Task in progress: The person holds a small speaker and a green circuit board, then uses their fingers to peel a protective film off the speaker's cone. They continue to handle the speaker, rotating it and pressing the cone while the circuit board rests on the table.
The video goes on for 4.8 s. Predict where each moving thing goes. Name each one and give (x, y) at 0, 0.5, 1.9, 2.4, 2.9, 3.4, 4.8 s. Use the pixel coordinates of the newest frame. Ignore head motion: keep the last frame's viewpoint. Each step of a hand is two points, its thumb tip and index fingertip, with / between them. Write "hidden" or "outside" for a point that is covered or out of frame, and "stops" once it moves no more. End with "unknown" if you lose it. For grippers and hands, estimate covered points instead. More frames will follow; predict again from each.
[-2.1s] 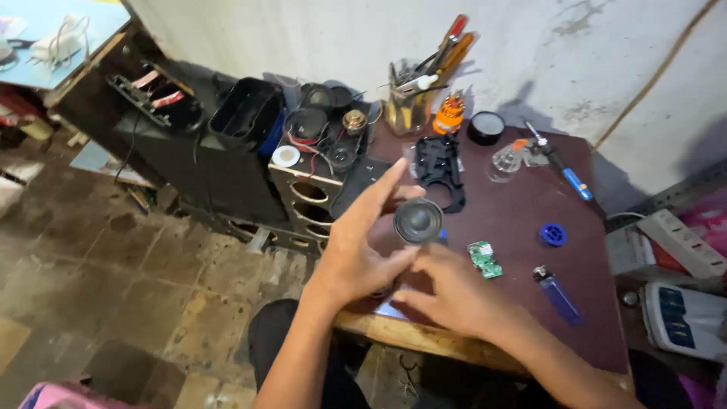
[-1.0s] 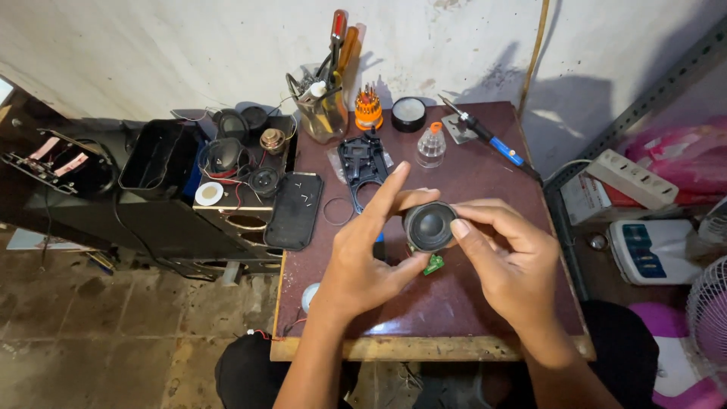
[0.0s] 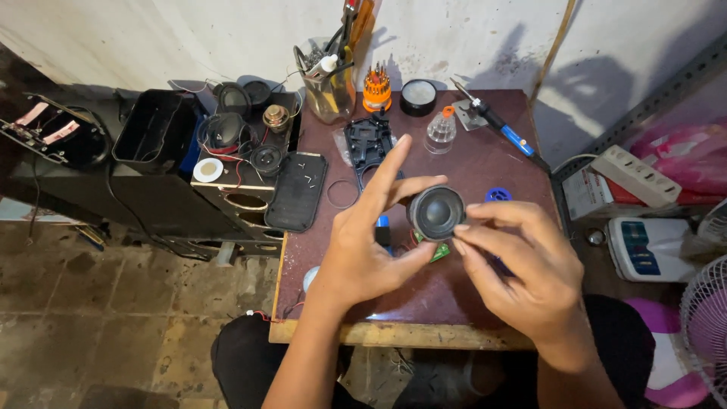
small round black speaker: (437, 212) (430, 231) (446, 229) (451, 219) (457, 218) (456, 222) (457, 209)
left hand: (435, 243)/(403, 142) (426, 262)/(425, 154) (432, 246)/(413, 147) (441, 233)/(441, 182) (433, 233)/(443, 184) (434, 235)/(443, 188) (439, 231)/(437, 179)
right hand: (461, 238)/(463, 229) (448, 251)/(453, 254) (479, 244)/(489, 193) (463, 245)/(476, 199) (467, 243)/(483, 198) (469, 244)/(481, 201) (454, 242)/(474, 186)

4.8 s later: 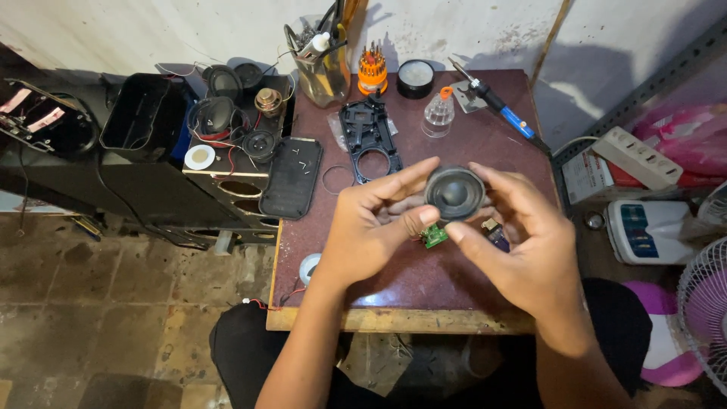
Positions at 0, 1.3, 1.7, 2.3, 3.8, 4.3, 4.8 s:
small round black speaker: (454, 193) (474, 211) (468, 214) (473, 212) (463, 202) (459, 215) (462, 218)
left hand: (436, 216)/(434, 163) (462, 244)/(466, 199) (463, 251)/(471, 202) (465, 281)/(474, 238) (460, 230)/(449, 180) (466, 249)/(455, 183) (461, 243)/(452, 193)
right hand: (451, 227)/(472, 169) (448, 226)/(486, 173) (444, 233)/(474, 175) (465, 226)/(474, 175) (449, 229)/(479, 177) (446, 238)/(466, 190) (457, 229)/(463, 193)

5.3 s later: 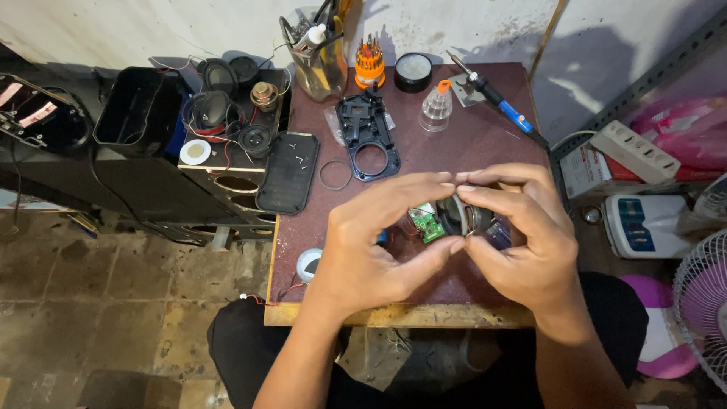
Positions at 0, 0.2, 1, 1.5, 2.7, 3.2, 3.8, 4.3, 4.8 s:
small round black speaker: (463, 214) (460, 212) (463, 200) (457, 203) (452, 211) (451, 211) (445, 214) (445, 212) (450, 209)
left hand: (462, 239)/(452, 191) (450, 233)/(448, 189) (445, 223)/(440, 224) (442, 230)/(440, 223) (439, 230)/(435, 230) (439, 230)/(430, 234) (438, 234)/(434, 233) stops
right hand: (470, 215)/(465, 189) (466, 214)/(462, 186) (472, 205)/(465, 176) (469, 211)/(460, 175) (445, 228)/(452, 184) (446, 231)/(449, 184) (437, 238)/(446, 190) (441, 238)/(448, 188) (440, 233)/(447, 185)

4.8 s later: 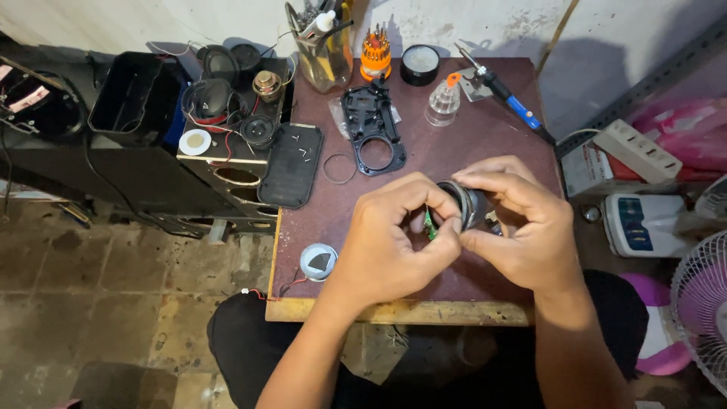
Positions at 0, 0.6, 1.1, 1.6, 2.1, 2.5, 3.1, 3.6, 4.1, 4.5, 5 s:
small round black speaker: (462, 204) (465, 200) (465, 200) (463, 200) (460, 200) (468, 193) (467, 188) (469, 190) (467, 193) (473, 189) (489, 195)
left hand: (449, 226)/(449, 227) (469, 223)/(456, 228) (463, 221)/(451, 225) (463, 220)/(451, 226) (457, 219)/(447, 224) (470, 231)/(458, 196) (455, 215)/(456, 207) (462, 220)/(457, 179) (467, 226)/(471, 197) (462, 232)/(492, 222) (485, 239)/(486, 221)
right hand: (451, 229)/(459, 180) (456, 214)/(465, 177) (453, 218)/(464, 176) (452, 221)/(462, 175) (450, 221)/(457, 173) (452, 220)/(468, 166) (453, 219)/(470, 161) (455, 224)/(467, 165) (459, 216)/(470, 167) (471, 208)/(480, 161) (476, 220)/(491, 164)

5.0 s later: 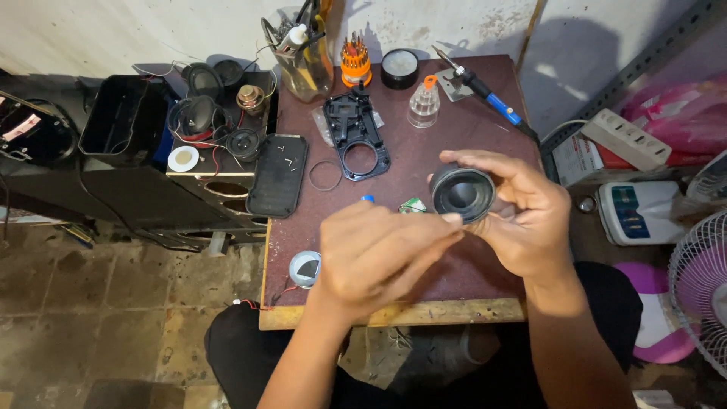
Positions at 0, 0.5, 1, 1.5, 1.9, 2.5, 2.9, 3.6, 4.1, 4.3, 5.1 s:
small round black speaker: (462, 194) (463, 207) (439, 192) (431, 192) (428, 197) (415, 183) (413, 184) (429, 189) stops
left hand: (456, 238)/(454, 221) (457, 247)/(456, 168) (433, 225)/(437, 167) (440, 222)/(432, 164) (434, 226)/(434, 170) (384, 165)/(444, 160) (376, 163)/(439, 162) (408, 182)/(435, 158) (408, 181)/(439, 161) (410, 181)/(439, 160) (426, 200)/(440, 157)
right hand: (451, 219)/(462, 164) (459, 229)/(463, 174) (440, 227)/(473, 176) (458, 213)/(452, 210) (454, 220)/(452, 222) (465, 190)/(464, 175) (456, 203)/(445, 186) (446, 212)/(447, 207) (448, 215)/(449, 215) (449, 213)/(450, 213) (458, 202)/(455, 192)

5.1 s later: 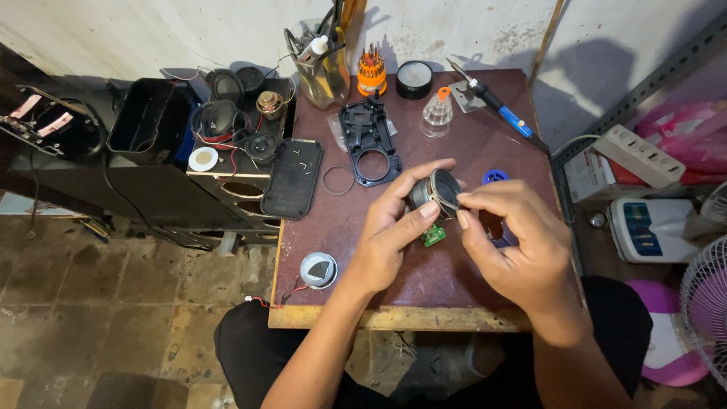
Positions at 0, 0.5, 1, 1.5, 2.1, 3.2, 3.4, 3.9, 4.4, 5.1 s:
left hand: (435, 206)/(451, 165) (438, 209)/(451, 162) (428, 221)/(454, 164) (432, 223)/(454, 165) (436, 226)/(454, 167) (438, 220)/(455, 163) (450, 217)/(453, 162) (436, 214)/(448, 165) (434, 209)/(447, 172) (431, 215)/(447, 173)
right hand: (466, 209)/(464, 200) (467, 210)/(463, 196) (455, 226)/(462, 212) (452, 230)/(454, 223) (457, 228)/(460, 221) (464, 221)/(465, 215) (466, 216)/(467, 207) (450, 206)/(453, 210) (454, 198)/(454, 205) (460, 202)/(461, 203)

